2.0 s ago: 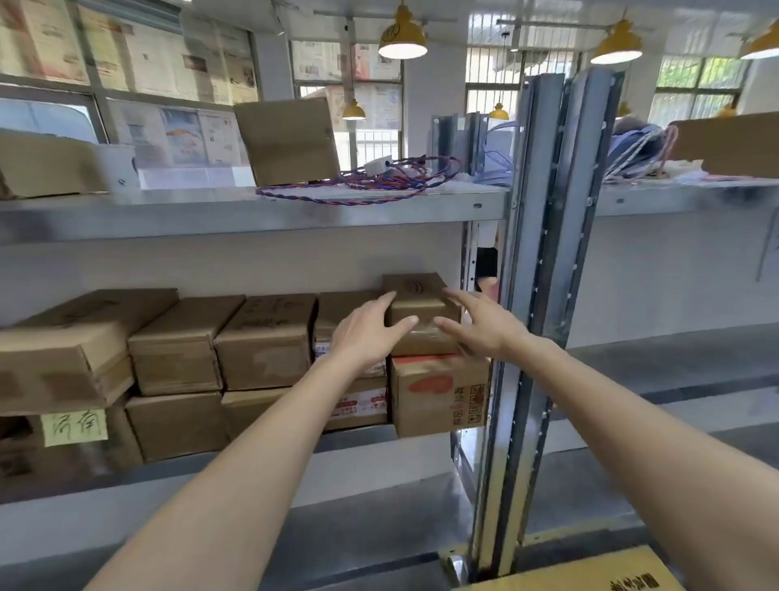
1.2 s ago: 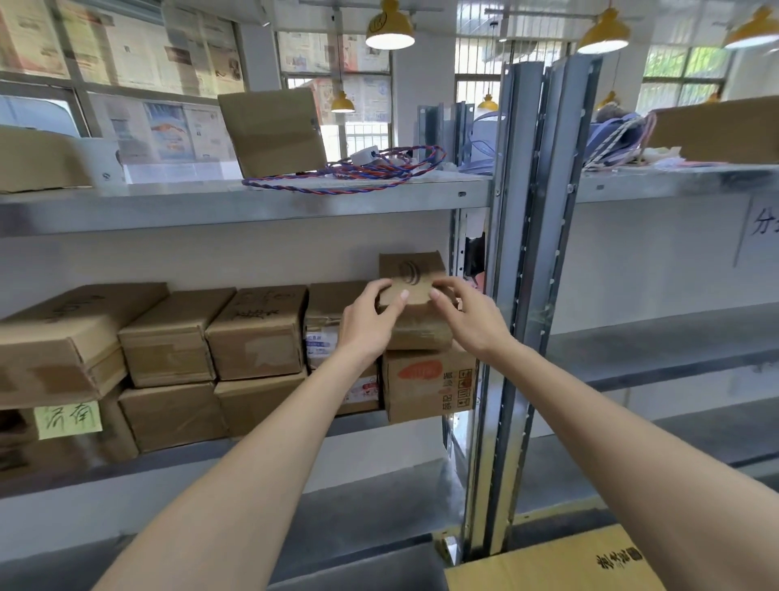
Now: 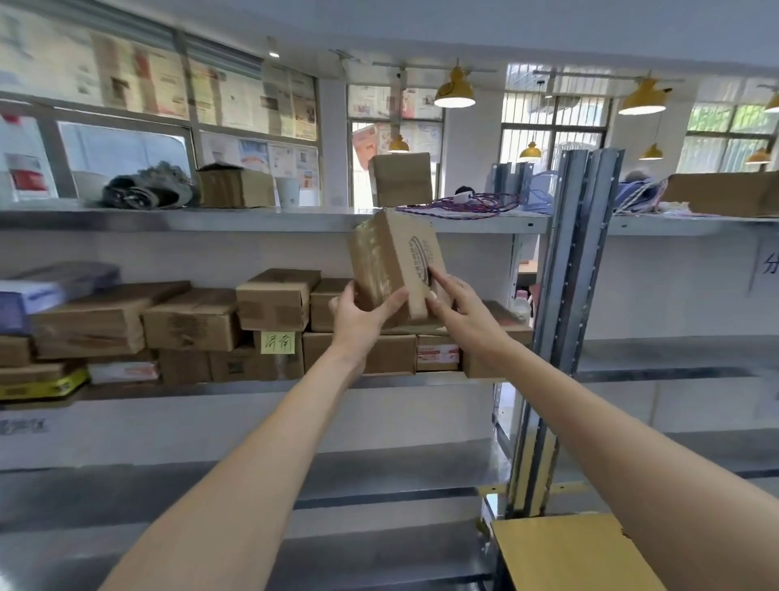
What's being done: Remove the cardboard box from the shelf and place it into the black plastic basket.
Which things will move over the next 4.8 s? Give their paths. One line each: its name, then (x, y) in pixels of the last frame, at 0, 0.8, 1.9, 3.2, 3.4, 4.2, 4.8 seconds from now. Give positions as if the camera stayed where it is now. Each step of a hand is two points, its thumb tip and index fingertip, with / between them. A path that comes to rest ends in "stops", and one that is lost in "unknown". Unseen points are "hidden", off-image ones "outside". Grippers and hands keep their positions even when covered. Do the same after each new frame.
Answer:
small cardboard box with green note: (397, 264) (222, 288) outside outside outside outside outside
left hand: (412, 286)/(373, 277) (209, 299)/(185, 286) outside outside outside outside outside
right hand: (424, 293)/(428, 264) (267, 312)/(272, 272) outside outside outside outside outside

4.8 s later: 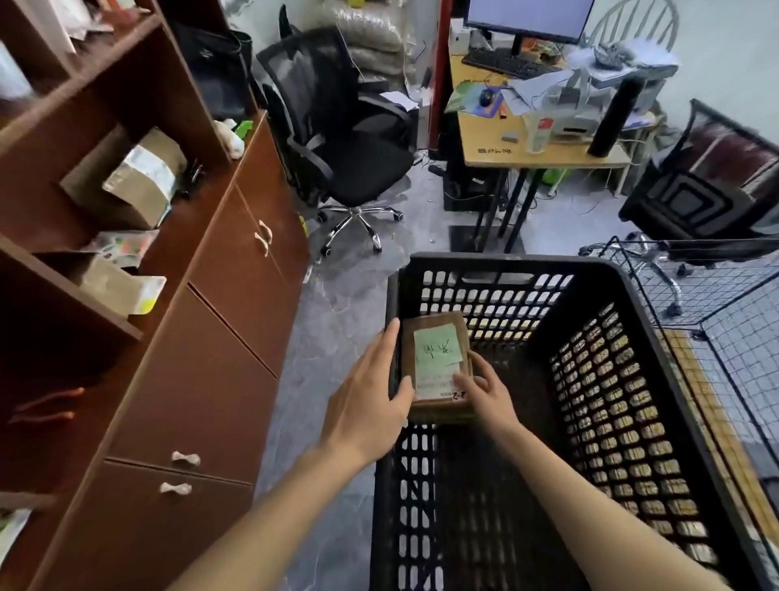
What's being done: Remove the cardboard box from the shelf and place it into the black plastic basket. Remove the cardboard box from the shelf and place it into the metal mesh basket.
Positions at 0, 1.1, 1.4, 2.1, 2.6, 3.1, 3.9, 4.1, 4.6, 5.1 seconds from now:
small cardboard box with green note: (438, 363) (441, 379) stops
left hand: (409, 372)/(393, 312) (437, 384)/(420, 309) (677, 363)/(615, 234) unknown
right hand: (456, 376)/(469, 353) (541, 371)/(562, 326) outside unknown

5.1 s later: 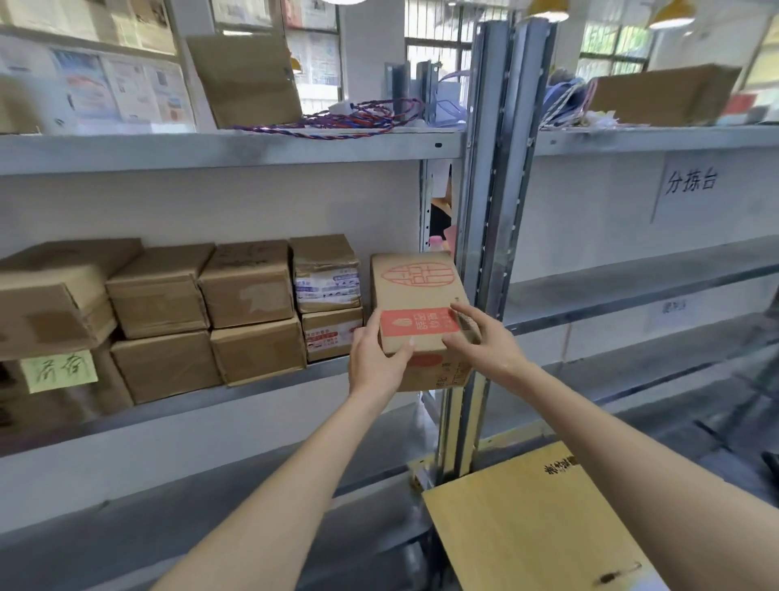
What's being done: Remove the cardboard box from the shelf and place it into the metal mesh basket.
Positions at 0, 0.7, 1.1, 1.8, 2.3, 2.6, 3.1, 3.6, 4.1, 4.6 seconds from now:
cardboard box with red print: (420, 317) (395, 308) (280, 260) outside hidden hidden hidden hidden hidden hidden
left hand: (410, 340)/(379, 303) (304, 353)/(317, 324) (172, 354)/(196, 306) outside unknown
right hand: (444, 334)/(453, 301) (431, 402)/(461, 306) (340, 389)/(365, 267) outside unknown

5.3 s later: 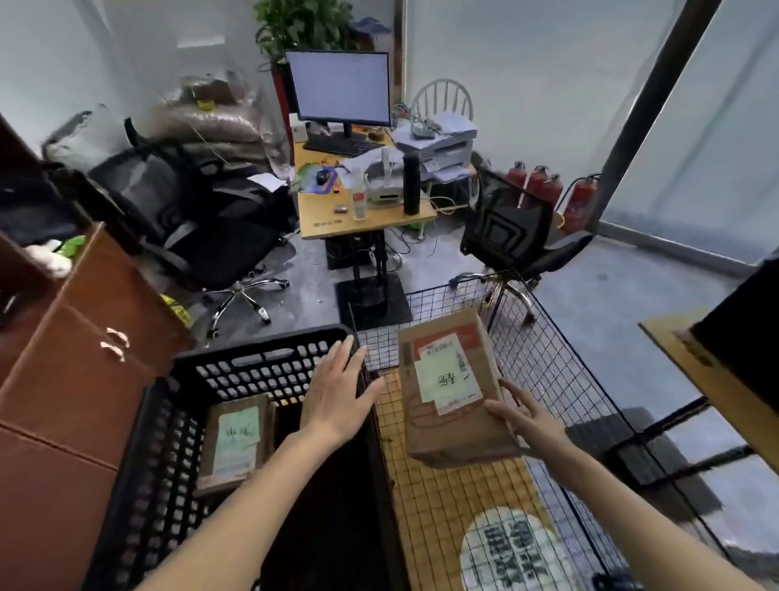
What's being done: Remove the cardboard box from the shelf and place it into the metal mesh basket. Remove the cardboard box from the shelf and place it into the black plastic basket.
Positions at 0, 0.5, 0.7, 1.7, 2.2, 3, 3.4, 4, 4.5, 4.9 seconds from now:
cardboard box with red print: (454, 388) (413, 382) (410, 389) (411, 389) (412, 388) (424, 418) stops
left hand: (383, 374)/(362, 339) (374, 368)/(363, 335) (373, 369)/(363, 336) (374, 368)/(363, 336) (377, 369)/(361, 336) (439, 508)/(435, 384) unknown
right hand: (484, 406)/(495, 380) (442, 393)/(446, 374) (436, 406)/(442, 386) (432, 402)/(440, 378) (431, 399)/(439, 374) (538, 582)/(609, 472) unknown

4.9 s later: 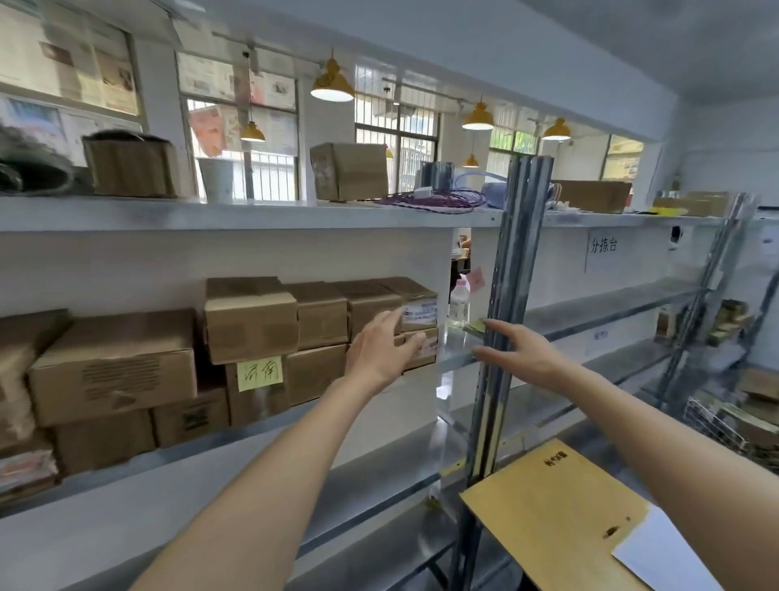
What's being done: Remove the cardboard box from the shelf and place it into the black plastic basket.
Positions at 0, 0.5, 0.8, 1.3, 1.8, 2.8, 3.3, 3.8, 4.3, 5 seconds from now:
cardboard box with blue-white tape and pink note: (413, 302) (413, 302) (413, 302) (423, 301) (451, 299) (391, 305) (176, 418) outside hidden hidden
left hand: (424, 332)/(402, 305) (426, 315)/(409, 293) (429, 324)/(411, 305) (436, 323)/(417, 310) (453, 299)/(426, 291) (419, 312)/(371, 305) (230, 442)/(84, 430) unknown
right hand: (472, 350)/(483, 320) (442, 309)/(447, 292) (420, 312)/(424, 286) (430, 315)/(427, 294) (466, 308)/(457, 298) (426, 310)/(406, 295) (269, 400)/(238, 339) outside outside unknown

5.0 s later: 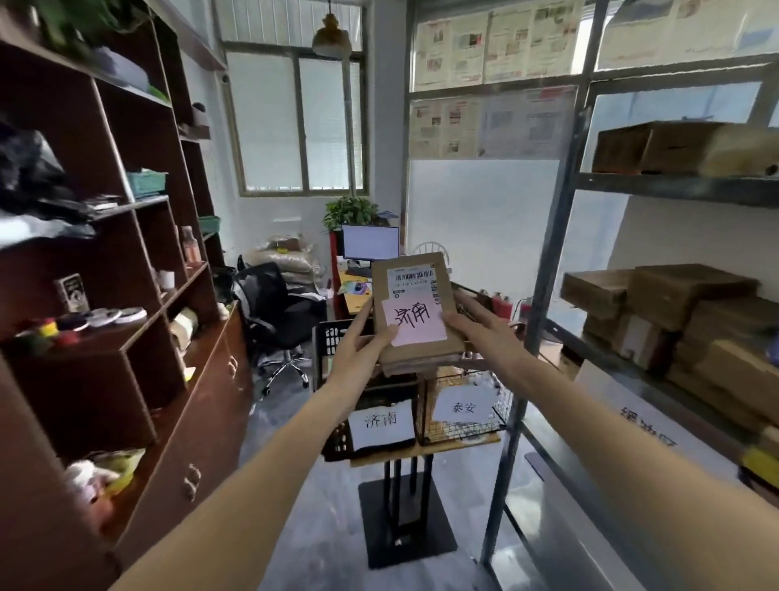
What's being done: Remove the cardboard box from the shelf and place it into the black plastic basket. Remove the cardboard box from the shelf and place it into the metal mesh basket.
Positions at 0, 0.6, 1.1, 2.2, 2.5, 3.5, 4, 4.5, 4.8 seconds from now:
cardboard box with blue-white tape and pink note: (416, 313) (343, 273) (363, 310) (366, 362) (365, 362) (364, 362) (359, 337) hidden hidden
left hand: (396, 327)/(375, 297) (326, 280)/(316, 268) (339, 316)/(334, 309) (342, 376)/(343, 358) (342, 375)/(343, 358) (344, 372)/(344, 355) (360, 326)/(358, 314) (400, 282)/(407, 265) (472, 290)/(488, 265)
right hand: (444, 314)/(450, 292) (361, 276)/(369, 265) (372, 311)/(378, 306) (372, 360)/(378, 358) (373, 360)/(378, 358) (371, 359)/(381, 360) (370, 321)/(381, 317) (411, 287)/(435, 274) (485, 293)/(526, 275)

